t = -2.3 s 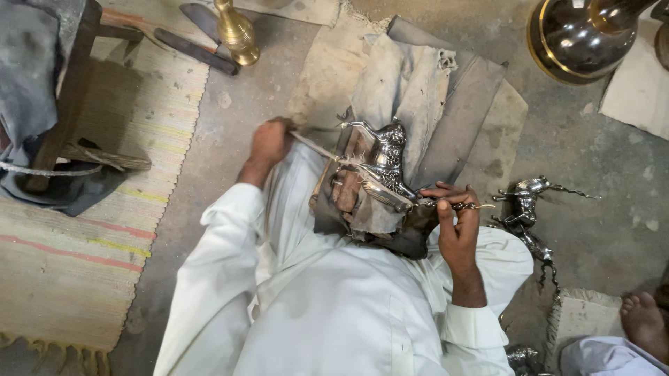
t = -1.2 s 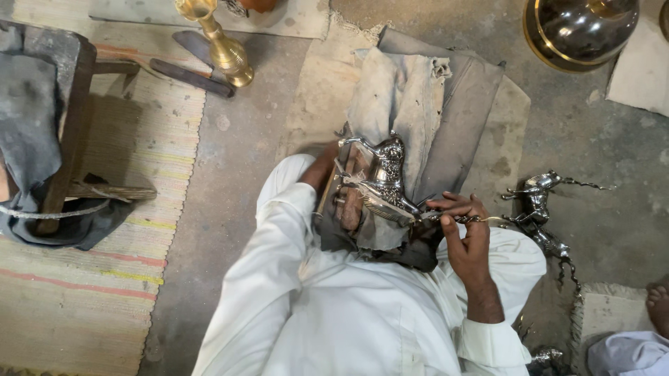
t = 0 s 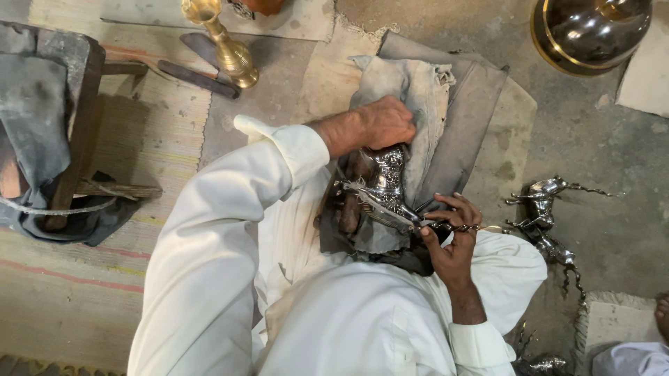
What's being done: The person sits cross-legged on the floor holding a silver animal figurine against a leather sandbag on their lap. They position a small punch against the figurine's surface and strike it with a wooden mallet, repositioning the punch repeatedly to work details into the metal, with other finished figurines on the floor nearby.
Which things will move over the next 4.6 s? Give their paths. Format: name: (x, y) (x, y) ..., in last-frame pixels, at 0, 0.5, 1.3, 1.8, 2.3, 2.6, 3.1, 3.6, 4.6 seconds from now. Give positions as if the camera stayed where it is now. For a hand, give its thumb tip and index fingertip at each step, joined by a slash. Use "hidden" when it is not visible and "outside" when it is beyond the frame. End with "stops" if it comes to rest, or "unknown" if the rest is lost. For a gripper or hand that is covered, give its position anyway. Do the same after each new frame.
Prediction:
small orange-handled punch: hidden hidden (410, 127) (405, 93) (361, 156) (351, 187) hidden hidden hidden
pale cloth strap: (374, 205) (374, 205) (374, 205) (374, 205) (374, 205) (384, 210) (365, 192) stops
left hand: (403, 138)/(399, 135) (398, 134)/(397, 130) (398, 125)/(407, 116) (416, 87)/(411, 81) (375, 171)/(373, 166) (368, 213)/(375, 204) (376, 237)/(389, 225) (389, 248)/(386, 242) (370, 228)/(372, 218)
right hand: (420, 227)/(428, 218) (420, 224)/(426, 215) (419, 227)/(427, 216) (420, 228)/(428, 218) (503, 233)/(497, 214) (438, 224)/(448, 215) (430, 218)/(435, 216) (432, 218)/(437, 219) (433, 223)/(439, 219)

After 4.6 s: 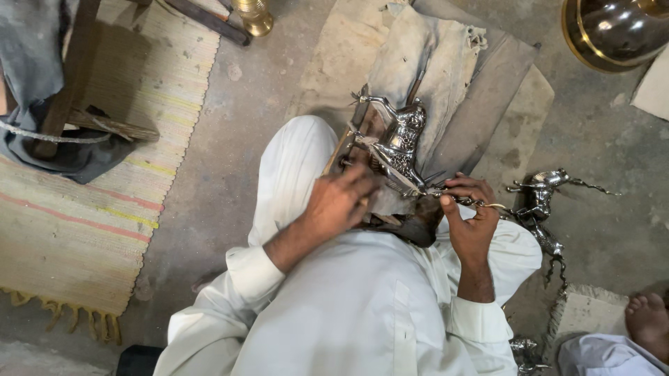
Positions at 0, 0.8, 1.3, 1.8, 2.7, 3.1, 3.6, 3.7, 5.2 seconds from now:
pale cloth strap: (376, 157) (367, 151) (358, 161) (342, 167) (347, 158) (348, 167) hidden hidden hidden
left hand: (377, 193)/(380, 183) (347, 148)/(339, 142) (333, 142)/(331, 147) (384, 210)/(377, 205) (340, 152)/(338, 158) (343, 175)/(335, 168) (285, 140)/(289, 117) (297, 138)/(303, 117) (403, 169)/(404, 148)
right hand: (440, 195)/(448, 193) (443, 193)/(442, 191) (441, 193)/(441, 191) (454, 189)/(449, 188) (450, 192)/(449, 193) (449, 196)/(449, 193) (519, 192)/(500, 191) (486, 183)/(478, 183) (526, 213)/(505, 206)

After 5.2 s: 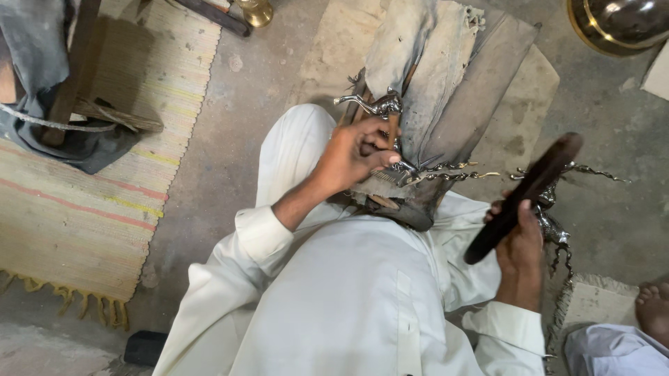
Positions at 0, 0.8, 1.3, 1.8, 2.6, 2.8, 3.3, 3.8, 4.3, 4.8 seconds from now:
small orange-handled punch: (393, 127) (424, 157) (425, 158) (427, 159) (427, 160) (428, 160) (424, 163) (425, 160) (427, 163) (428, 167)
dark wooden mallet stick: (524, 198) (531, 170) (530, 172) (553, 163) (535, 173) (549, 169) (518, 189) (515, 182) (566, 178) (533, 195)
left hand: (397, 157)/(398, 136) (407, 169)/(426, 146) (408, 169)/(423, 148) (414, 173)/(424, 152) (409, 171)/(424, 151) (414, 171)/(426, 153) (414, 174)/(430, 153) (411, 172)/(423, 152) (400, 172)/(431, 153) (398, 172)/(432, 152)
right hand: (525, 202)/(504, 196) (529, 178)/(531, 150) (529, 180)/(534, 160) (527, 177)/(545, 165) (523, 188)/(537, 167) (520, 186)/(540, 171) (516, 198)/(524, 180) (515, 191)/(523, 174) (513, 188)/(528, 187) (509, 200)/(529, 190)

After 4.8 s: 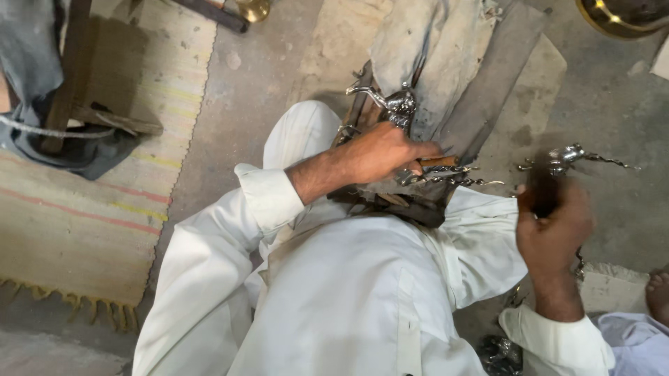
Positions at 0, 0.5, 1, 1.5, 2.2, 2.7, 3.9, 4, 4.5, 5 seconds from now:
small orange-handled punch: (436, 163) (430, 157) (432, 157) (433, 161) (431, 156) (432, 157) (422, 131) (428, 129) (442, 152) (440, 151)
dark wooden mallet stick: (546, 188) (593, 185) (525, 189) (527, 194) (533, 190) (512, 197) (539, 189) (574, 187) (535, 192) (531, 177)
left hand: (405, 168)/(440, 147) (410, 166)/(430, 147) (413, 167)/(435, 146) (402, 164)/(437, 148) (413, 166)/(431, 146) (413, 162)/(432, 148) (416, 149)/(424, 122) (419, 150)/(423, 123) (431, 170)/(440, 143) (427, 169)/(436, 144)
right hand: (521, 194)/(542, 183) (531, 192)/(547, 184) (524, 197)/(534, 183) (515, 201)/(531, 192) (520, 204)/(532, 196) (510, 202)/(526, 198) (506, 206)/(538, 193) (545, 201)/(543, 186) (511, 210)/(523, 187) (515, 186)/(535, 172)

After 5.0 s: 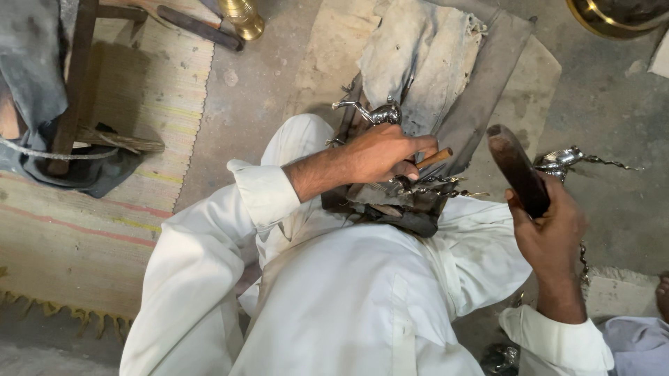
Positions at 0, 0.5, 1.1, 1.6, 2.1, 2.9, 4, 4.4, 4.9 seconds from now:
dark wooden mallet stick: (525, 183) (531, 178) (541, 179) (535, 186) (510, 192) (552, 186) (543, 181) (517, 186) (552, 184)
left hand: (418, 178)/(426, 153) (419, 177)/(427, 153) (419, 182)/(430, 157) (421, 180)/(436, 159) (421, 184)/(438, 160) (416, 185)/(441, 164) (415, 182)/(425, 157) (414, 180)/(425, 157) (417, 183)/(430, 159)
right hand: (508, 192)/(529, 177) (505, 191)/(520, 173) (502, 192)/(514, 187) (504, 193)/(522, 186) (503, 199)/(516, 187) (503, 195)/(518, 193) (507, 188)/(523, 181) (496, 192)/(513, 186) (495, 195)/(512, 190)

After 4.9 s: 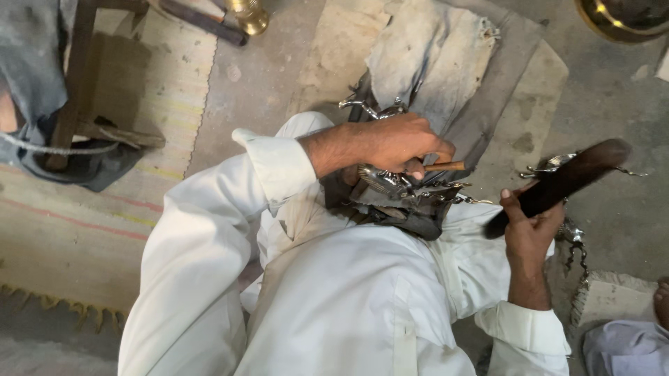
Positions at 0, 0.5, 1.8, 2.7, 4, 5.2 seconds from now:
small orange-handled punch: (442, 167) (441, 169) (448, 137) (430, 147) (434, 148) (441, 151)
dark wooden mallet stick: (556, 188) (516, 201) (505, 201) (502, 175) (526, 167) (499, 179)
left hand: (422, 185)/(436, 160) (420, 181)/(442, 163) (433, 155)/(447, 136) (414, 167)/(426, 143) (419, 168)/(434, 142) (422, 170)/(438, 147)
right hand: (498, 197)/(516, 192) (497, 195)/(509, 197) (495, 211)/(507, 201) (480, 188)/(491, 179) (499, 173)/(517, 169) (491, 182)/(507, 172)

